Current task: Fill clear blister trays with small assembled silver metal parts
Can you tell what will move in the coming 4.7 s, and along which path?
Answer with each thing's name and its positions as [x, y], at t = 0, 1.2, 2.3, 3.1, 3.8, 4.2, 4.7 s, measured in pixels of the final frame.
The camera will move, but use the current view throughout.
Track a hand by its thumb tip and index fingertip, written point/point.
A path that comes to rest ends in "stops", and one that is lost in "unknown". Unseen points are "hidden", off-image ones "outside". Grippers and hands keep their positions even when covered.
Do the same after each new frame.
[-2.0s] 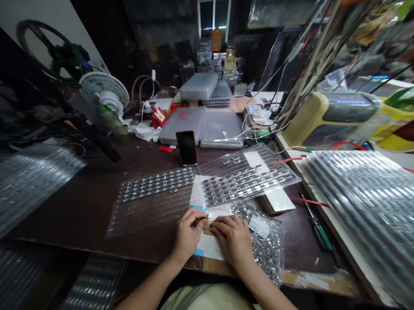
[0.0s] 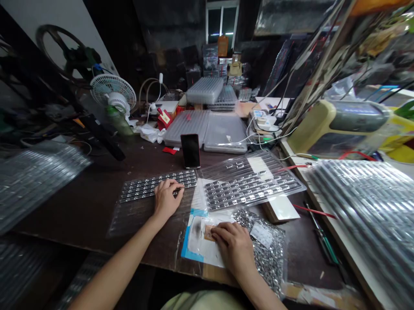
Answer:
small silver metal buckle: hidden [214, 231] [210, 225] [224, 233] [193, 192] [183, 189] [184, 191]
left hand: [184, 188]/[185, 187] [211, 230]/[215, 228] [207, 223]/[211, 222] [222, 234]/[226, 232] [198, 195]/[199, 194] [187, 187]/[188, 186] [242, 166]/[239, 166]
right hand: [216, 231]/[211, 230] [241, 230]/[233, 227] [217, 231]/[213, 224] [241, 228]/[236, 226] [218, 229]/[215, 231] [216, 230]/[211, 228] [241, 237]/[234, 234]

